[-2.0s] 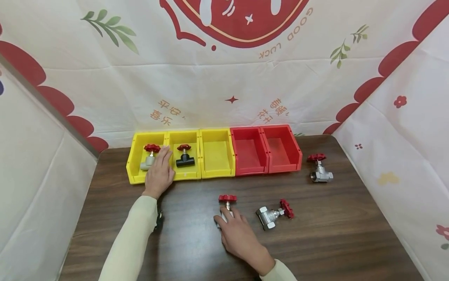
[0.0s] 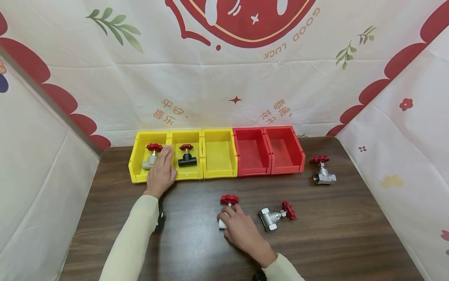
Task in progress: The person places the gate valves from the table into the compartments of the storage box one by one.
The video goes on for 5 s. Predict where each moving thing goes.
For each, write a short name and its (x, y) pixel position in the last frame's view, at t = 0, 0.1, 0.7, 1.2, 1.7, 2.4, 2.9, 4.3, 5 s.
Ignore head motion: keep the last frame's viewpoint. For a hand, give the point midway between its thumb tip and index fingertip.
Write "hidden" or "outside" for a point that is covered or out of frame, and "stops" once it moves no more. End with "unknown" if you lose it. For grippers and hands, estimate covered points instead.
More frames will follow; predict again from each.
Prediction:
white plastic gate valve with red handwheel: (229, 212) (229, 212) (228, 204) (226, 194) (225, 184) (221, 169) (220, 156) (217, 153) (217, 153)
right hand: (229, 222) (229, 221) (229, 212) (227, 203) (226, 193) (222, 178) (221, 165) (219, 159) (219, 160)

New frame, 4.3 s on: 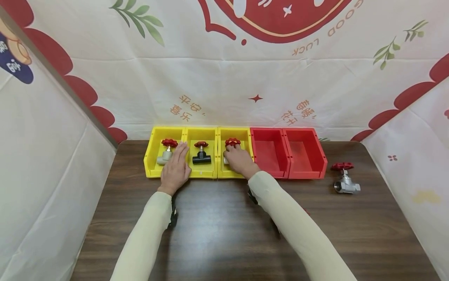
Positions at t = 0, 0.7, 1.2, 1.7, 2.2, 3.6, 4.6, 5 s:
silver metal gate valve with red handwheel: (302, 227) (302, 227) (302, 227) (302, 227) (302, 227) (302, 227) (293, 219) (287, 211)
right hand: (234, 159) (234, 160) (234, 160) (233, 173) (248, 186) (272, 221) (279, 220) (273, 214)

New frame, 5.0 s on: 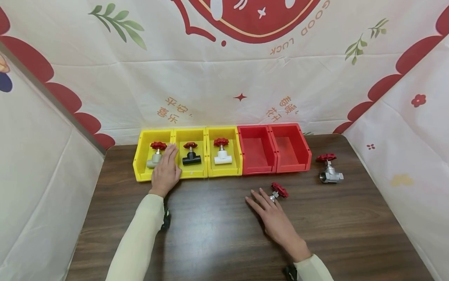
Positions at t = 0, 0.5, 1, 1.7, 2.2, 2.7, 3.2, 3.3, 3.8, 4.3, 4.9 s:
silver metal gate valve with red handwheel: (271, 200) (270, 199) (271, 200) (271, 199) (271, 199) (270, 199) (268, 199) (268, 199) (267, 196) (267, 181) (264, 160)
right hand: (263, 208) (265, 210) (268, 205) (266, 200) (266, 200) (267, 200) (267, 204) (267, 204) (267, 201) (267, 188) (264, 170)

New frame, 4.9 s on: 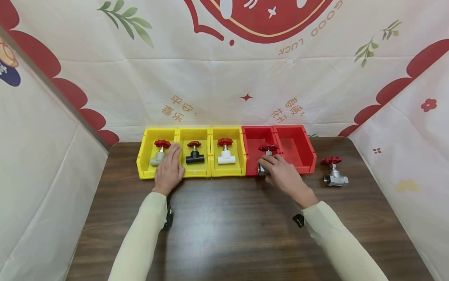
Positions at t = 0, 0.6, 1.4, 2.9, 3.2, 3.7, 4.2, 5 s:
silver metal gate valve with red handwheel: (269, 162) (263, 152) (259, 153) stops
right hand: (269, 172) (263, 161) (260, 160) (260, 160) (264, 164) (284, 174) (307, 176) (330, 182)

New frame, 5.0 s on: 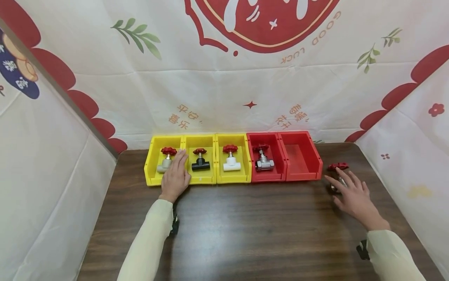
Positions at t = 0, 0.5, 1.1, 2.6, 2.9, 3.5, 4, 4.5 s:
silver metal gate valve with red handwheel: (341, 179) (342, 179) (341, 179) (343, 180) (344, 178) (341, 161) (325, 152) (307, 152)
right hand: (337, 188) (339, 190) (339, 189) (342, 190) (344, 186) (338, 171) (325, 164) (309, 163)

